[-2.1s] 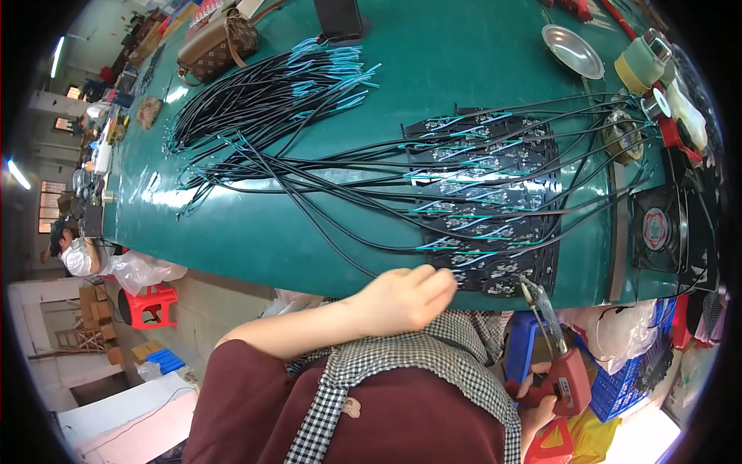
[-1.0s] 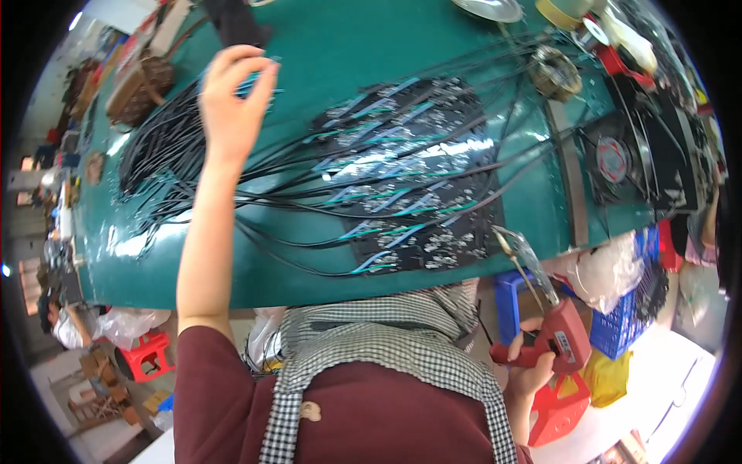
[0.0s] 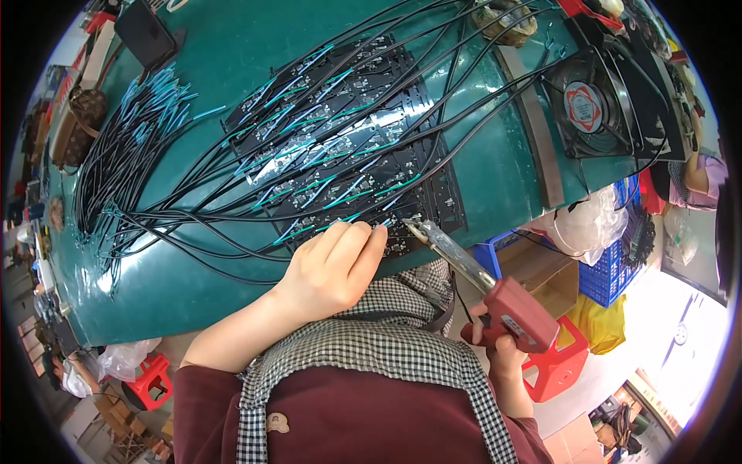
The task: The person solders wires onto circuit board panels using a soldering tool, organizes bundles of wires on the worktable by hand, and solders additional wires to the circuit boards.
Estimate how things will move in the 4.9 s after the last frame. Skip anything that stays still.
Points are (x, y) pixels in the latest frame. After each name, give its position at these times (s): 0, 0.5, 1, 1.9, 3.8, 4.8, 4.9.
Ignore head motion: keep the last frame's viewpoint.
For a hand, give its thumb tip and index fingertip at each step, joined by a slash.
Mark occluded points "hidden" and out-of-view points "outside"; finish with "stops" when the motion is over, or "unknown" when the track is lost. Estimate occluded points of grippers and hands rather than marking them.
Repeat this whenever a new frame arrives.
red soldering gun: (516, 312) (510, 300) (517, 312) (517, 324) (565, 224) (585, 257) (585, 259)
black wire with blue ends: hidden hidden hidden hidden hidden (138, 189) (142, 174)
right hand: (499, 346)/(494, 286) (496, 332)/(483, 280) (499, 345)/(492, 283) (489, 351)/(489, 294) (529, 218)/(480, 198) (582, 277)/(567, 237) (583, 277)/(561, 237)

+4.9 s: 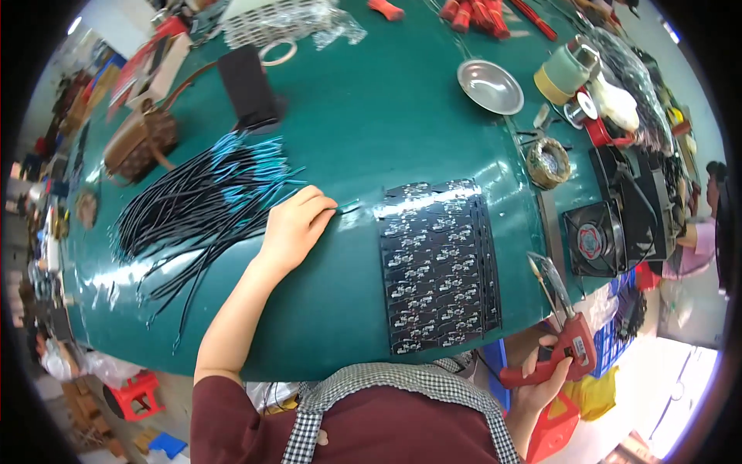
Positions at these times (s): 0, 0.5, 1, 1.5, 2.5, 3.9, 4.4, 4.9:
red soldering gun: (574, 343) (532, 260) (509, 260) (508, 260) (506, 288) (504, 313) (557, 328) (548, 311)
black circuit board panel: (437, 266) (437, 266) (437, 266) (437, 266) (437, 266) (437, 266) (437, 266) (417, 265)
black wire with blue ends: (238, 238) (277, 214) (288, 214) (288, 213) (288, 219) (294, 222) (295, 229) (272, 241)
left hand: (329, 215)/(333, 209) (371, 234)/(385, 215) (373, 238)/(390, 217) (373, 237)/(391, 217) (374, 249)/(394, 230) (377, 252)/(391, 238) (369, 236)/(383, 218) (344, 248)/(346, 205)
right hand: (571, 355)/(559, 329) (528, 278)/(514, 253) (501, 276)/(487, 259) (498, 276)/(484, 263) (490, 304)/(485, 280) (486, 332)/(488, 296) (556, 343)/(542, 315) (553, 326)/(532, 302)

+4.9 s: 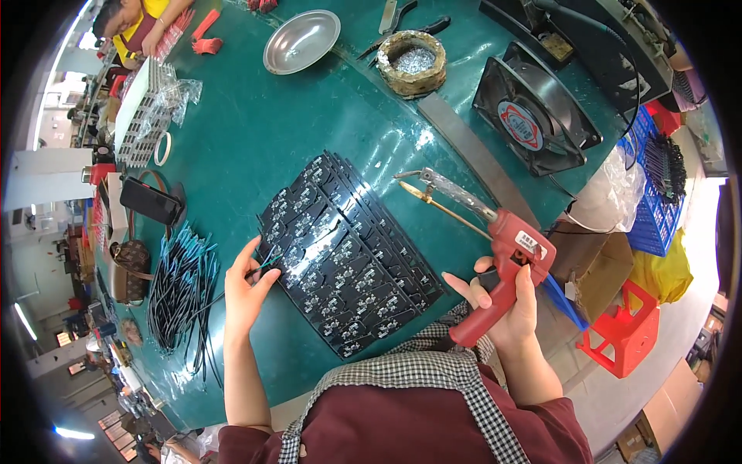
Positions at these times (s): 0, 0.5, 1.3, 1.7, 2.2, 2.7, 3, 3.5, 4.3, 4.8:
red soldering gun: (518, 245) (532, 232) (532, 214) (530, 207) (531, 209) (536, 203) (531, 212) (531, 208) (520, 225) (530, 213)
black wire with blue ends: (217, 300) (217, 295) (254, 315) (261, 345) stops
bundle of black wires with blue ends: (180, 288) (180, 288) (180, 288) (181, 294) (182, 288) (186, 303) (187, 299) (203, 321) stops
bundle of black wires with blue ends: hidden hidden hidden hidden hidden (179, 270) (179, 270) (179, 270) (192, 261) (197, 272)
left hand: (274, 274)/(257, 238) (325, 313)/(296, 307) (258, 323)/(245, 313) (208, 301)/(191, 282) (194, 302)/(157, 267) (195, 311)/(168, 289) (195, 308)/(176, 288) (212, 319)/(201, 312) (175, 300)/(166, 283) (173, 305)/(170, 299)
right hand: (532, 265)/(491, 241) (547, 253)/(504, 230) (547, 232)/(516, 211) (545, 221)/(517, 202) (539, 224)/(519, 191) (544, 216)/(528, 185) (544, 223)/(520, 196) (543, 224)/(517, 204) (516, 270)/(521, 211) (540, 226)/(524, 190)

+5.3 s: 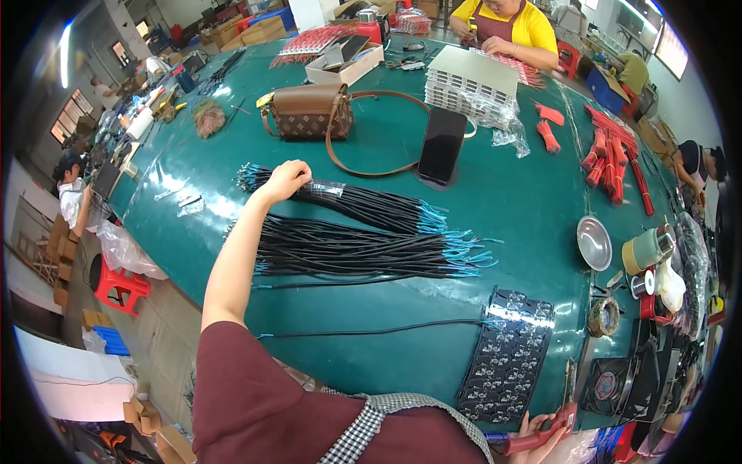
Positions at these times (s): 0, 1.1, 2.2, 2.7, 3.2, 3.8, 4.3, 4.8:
bundle of black wires with blue ends: (345, 197) (351, 188) (356, 181) (345, 181) (349, 188) stops
clear plastic wrap strip: (325, 189) (322, 177) (326, 185) (272, 131) (153, 107) (232, 168) (227, 236) hidden
left hand: (310, 175)/(308, 174) (299, 169)/(299, 167) (281, 157)/(285, 156) (205, 80)/(209, 74) (224, 53)/(242, 45) (221, 139)/(211, 131) (233, 233)/(222, 236) (212, 209)/(206, 201)

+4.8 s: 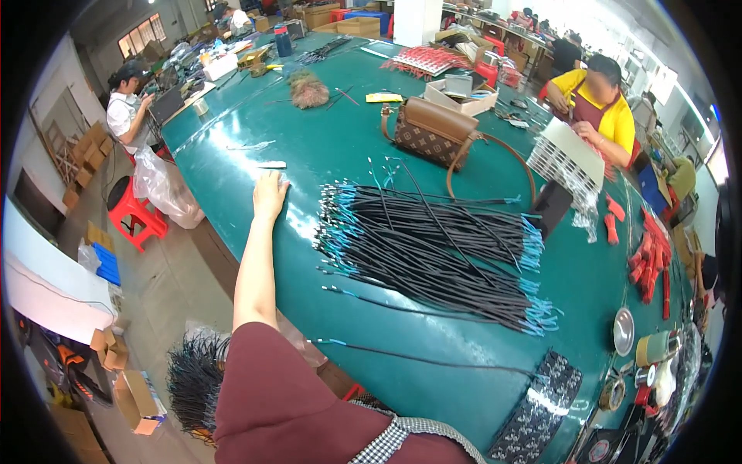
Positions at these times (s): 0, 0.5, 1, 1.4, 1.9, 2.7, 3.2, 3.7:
clear plastic wrap strip: hidden hidden hidden hidden (614, 354) outside hidden hidden
clear plastic scrap: (252, 146) (248, 150) (294, 162) hidden hidden hidden hidden hidden
small white strip: (271, 165) (271, 165) (291, 164) hidden hidden hidden hidden hidden
left hand: (284, 185)/(280, 173) (253, 153)/(246, 150) (278, 168)/(279, 161) (270, 139)/(277, 126) (603, 357)/(612, 360) outside outside outside
right hand: outside/(564, 463) outside outside/(572, 463) outside outside outside outside outside

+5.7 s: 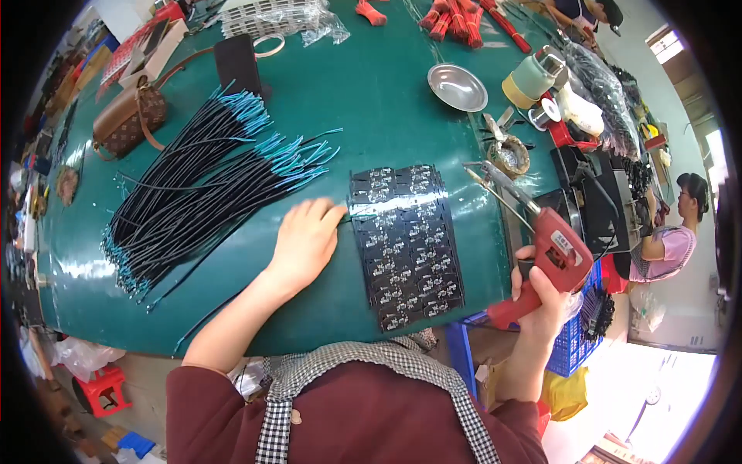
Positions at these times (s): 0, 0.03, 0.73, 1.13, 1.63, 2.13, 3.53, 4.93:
red soldering gun: (559, 249) (559, 246) (505, 265) (514, 261) (516, 243) (504, 262) (501, 285) (518, 319)
black wire with blue ends: (238, 296) (237, 296) (252, 279) (229, 291) stops
black wire with blue ends: hidden hidden hidden (224, 238) (294, 205) (298, 210) (297, 218) (309, 216)
left hand: (342, 227)/(348, 212) (336, 228)/(343, 214) (318, 237)/(339, 220) (303, 195)/(300, 186) (389, 218)/(405, 200) (393, 220)/(404, 205) (395, 229)/(405, 215) (308, 188)/(309, 179)
right hand: (538, 272)/(543, 238) (535, 265)/(544, 230) (513, 272)/(485, 251) (523, 277)/(497, 255) (499, 262)/(494, 239) (486, 280)/(481, 261) (482, 302)/(480, 275) (503, 332)/(502, 308)

